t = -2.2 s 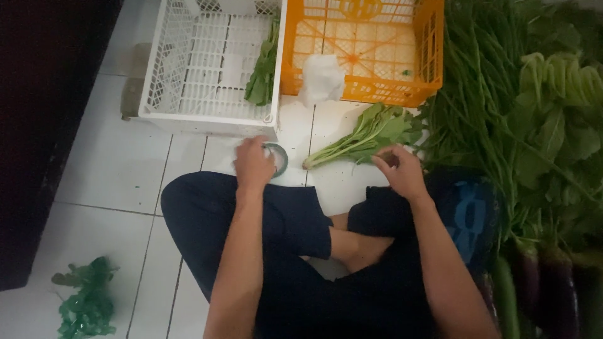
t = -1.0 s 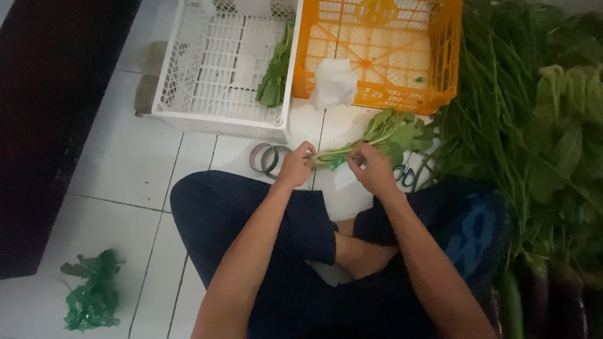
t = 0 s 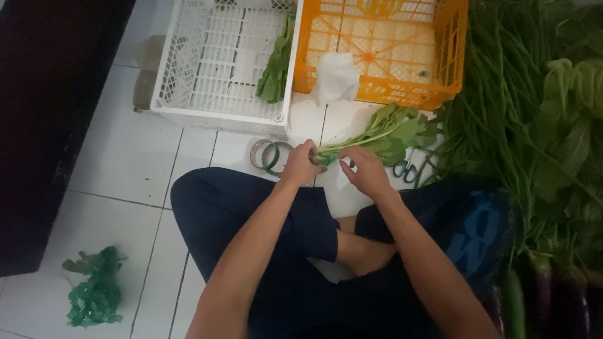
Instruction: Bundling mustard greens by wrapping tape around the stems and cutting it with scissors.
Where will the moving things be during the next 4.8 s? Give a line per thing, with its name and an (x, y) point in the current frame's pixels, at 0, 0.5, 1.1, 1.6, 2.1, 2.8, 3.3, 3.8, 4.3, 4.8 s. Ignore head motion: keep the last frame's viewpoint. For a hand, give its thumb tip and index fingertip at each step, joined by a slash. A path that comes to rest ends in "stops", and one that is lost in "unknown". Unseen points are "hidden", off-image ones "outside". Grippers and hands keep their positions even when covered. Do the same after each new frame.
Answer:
left hand: (323, 169)/(315, 157) (324, 166)/(315, 157) (324, 167)/(313, 155) (323, 166)/(313, 156) (323, 164)/(313, 156) (321, 161)/(311, 156) (321, 165)/(315, 150) (319, 159)/(313, 150) stops

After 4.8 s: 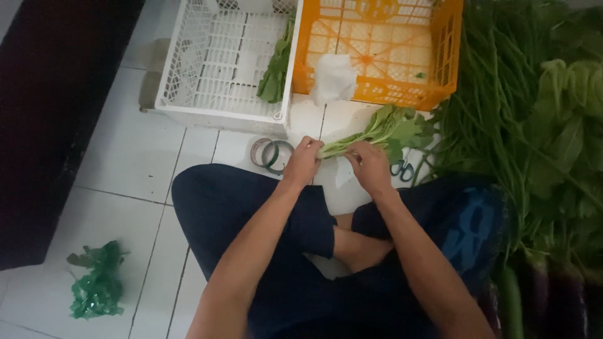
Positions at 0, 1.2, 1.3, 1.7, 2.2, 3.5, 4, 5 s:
left hand: (317, 159)/(322, 147) (332, 170)/(328, 154) (332, 170)/(328, 154) (326, 161)/(323, 155) (323, 156)/(321, 155) (323, 155)/(320, 155) (321, 154)/(319, 154) (332, 161)/(328, 140)
right hand: (345, 154)/(347, 151) (345, 156)/(347, 152) (344, 156)/(347, 152) (345, 157)/(345, 152) (341, 156)/(340, 151) (338, 153)/(342, 154) (333, 164)/(336, 157) (337, 177)/(335, 152)

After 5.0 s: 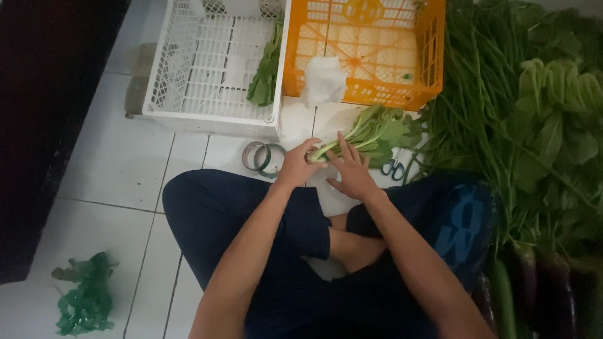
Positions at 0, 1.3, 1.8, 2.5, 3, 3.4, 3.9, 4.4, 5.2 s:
strip of green tape: (326, 156) (328, 160) (329, 157) (327, 152) (323, 147) (321, 146) (322, 147) (318, 146) (330, 150)
left hand: (324, 161)/(319, 141) (320, 170)/(321, 153) (319, 167)/(320, 148) (321, 147)/(318, 145) (315, 144)/(316, 150) (313, 143)/(314, 150) (314, 145)/(313, 149) (311, 145)/(310, 148) (316, 161)/(315, 152)
right hand: (329, 177)/(327, 153) (330, 168)/(332, 156) (332, 165)/(338, 149) (334, 160)/(326, 144) (335, 162)/(320, 153) (336, 161)/(322, 153) (335, 161)/(322, 150) (330, 164)/(316, 156) (345, 159)/(335, 146)

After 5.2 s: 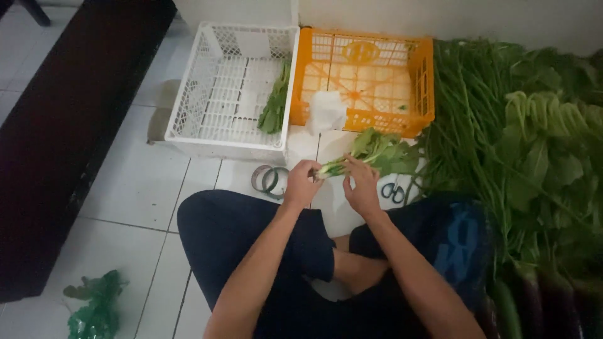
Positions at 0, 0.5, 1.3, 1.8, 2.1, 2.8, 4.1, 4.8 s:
strip of green tape: (334, 169) (343, 167) (348, 172) (333, 168) (336, 169) (330, 171) (331, 171) (333, 175)
left hand: (322, 178)/(320, 170) (326, 177)/(328, 173) (332, 175)/(334, 173) (324, 175)/(322, 164) (325, 172)/(321, 163) (323, 165)/(318, 169) (325, 169)/(317, 173) (325, 172)/(317, 179)
right hand: (349, 177)/(339, 165) (353, 173)/(342, 160) (356, 179)/(343, 166) (350, 180)/(335, 168) (350, 181)/(333, 164) (346, 184)/(327, 163) (334, 172)/(334, 170) (334, 174)/(334, 173)

